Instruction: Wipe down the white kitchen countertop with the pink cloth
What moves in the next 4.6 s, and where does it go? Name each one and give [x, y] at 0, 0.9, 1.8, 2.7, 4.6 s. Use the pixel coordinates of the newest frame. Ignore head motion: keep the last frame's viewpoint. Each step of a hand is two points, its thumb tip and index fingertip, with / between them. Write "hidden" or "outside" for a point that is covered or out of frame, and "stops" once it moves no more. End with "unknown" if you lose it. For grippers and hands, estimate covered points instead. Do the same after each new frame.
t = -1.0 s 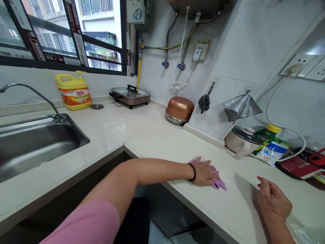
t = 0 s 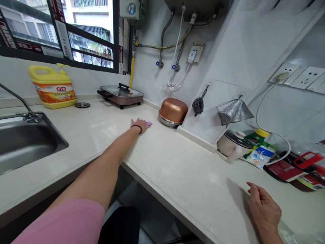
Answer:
pink cloth: [203, 161] [220, 196] [146, 124] [145, 156] hidden
right hand: [254, 188]/[249, 185] [251, 187]/[248, 183] [255, 189]/[251, 186] [247, 185]/[241, 181] [245, 186]/[238, 183]

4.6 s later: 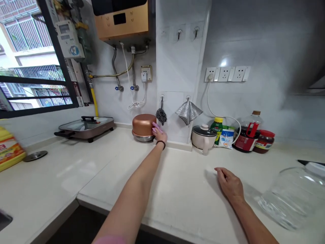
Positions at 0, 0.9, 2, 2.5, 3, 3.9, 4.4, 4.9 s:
pink cloth: hidden [176, 133] [182, 146] [189, 148] [190, 156] [193, 177] [167, 155] [116, 159]

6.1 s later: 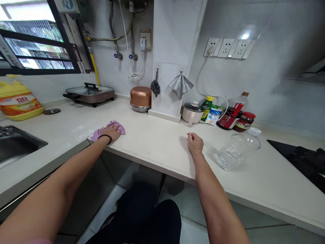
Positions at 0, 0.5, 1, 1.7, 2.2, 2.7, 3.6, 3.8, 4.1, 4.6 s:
pink cloth: [109, 131] [110, 131] [109, 131] [116, 124] [140, 135] [173, 143] stops
clear plastic bottle with white cap: [237, 150] [237, 150] [237, 150] [237, 150] [237, 150] [237, 150] [237, 147] [236, 148] [232, 147] [227, 142]
left hand: [120, 130]/[120, 126] [120, 130]/[120, 126] [121, 128]/[121, 125] [126, 121]/[126, 119] [149, 137]/[152, 132] [183, 149]/[185, 142] [183, 145]/[185, 140] stops
right hand: [190, 135]/[187, 136] [189, 135]/[186, 135] [190, 135]/[187, 135] [194, 135]/[191, 136] [195, 134]/[193, 136] [207, 151]/[208, 151] [223, 148]/[259, 151] [224, 149]/[252, 150] [221, 147]/[247, 148] [232, 152]/[240, 137]

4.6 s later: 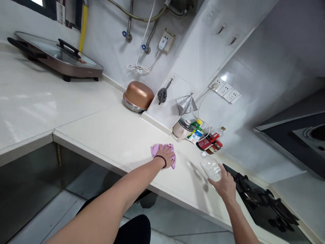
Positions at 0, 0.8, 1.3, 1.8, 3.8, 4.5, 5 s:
pink cloth: [164, 155] [164, 155] [163, 153] [83, 112] [21, 96] [111, 109] [97, 95]
clear plastic bottle with white cap: [211, 168] [185, 142] [171, 139] [175, 137] hidden [178, 148] [178, 148]
left hand: [174, 162]/[174, 156] [174, 161]/[174, 155] [173, 159]/[174, 152] [100, 114]/[99, 111] [47, 97]/[43, 90] [120, 114]/[123, 109] [108, 96]/[106, 93]
right hand: [210, 176]/[219, 165] [189, 153]/[193, 138] [174, 147]/[180, 134] [171, 144]/[183, 133] [176, 138]/[190, 129] [139, 132]/[144, 127] [140, 135]/[143, 130]

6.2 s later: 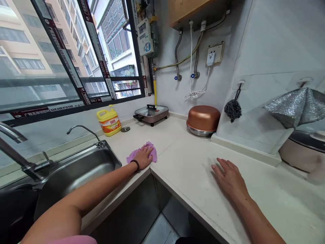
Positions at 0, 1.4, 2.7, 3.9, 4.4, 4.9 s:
pink cloth: [143, 155] [124, 148] hidden hidden [269, 179] [210, 151]
left hand: [151, 157]/[153, 148] [130, 146]/[129, 142] unknown
right hand: [215, 166]/[217, 161] [215, 167]/[218, 163] [221, 159]/[220, 151] [222, 161]/[218, 150] [240, 164]/[232, 152] [237, 159]/[235, 152]

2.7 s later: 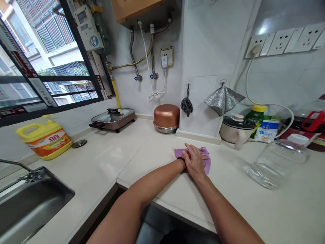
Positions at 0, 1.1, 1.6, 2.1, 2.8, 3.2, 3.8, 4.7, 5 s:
pink cloth: hidden hidden [216, 156] [176, 146] [146, 159] [208, 168] [194, 174] [170, 184] [225, 188]
right hand: [184, 151]/[183, 144] [183, 153]/[179, 144] [194, 152]/[188, 144] [194, 148]/[192, 142] [195, 148]/[193, 140] [199, 149]/[195, 141] [204, 145]/[200, 139] [214, 145]/[208, 138] [213, 146]/[206, 140]

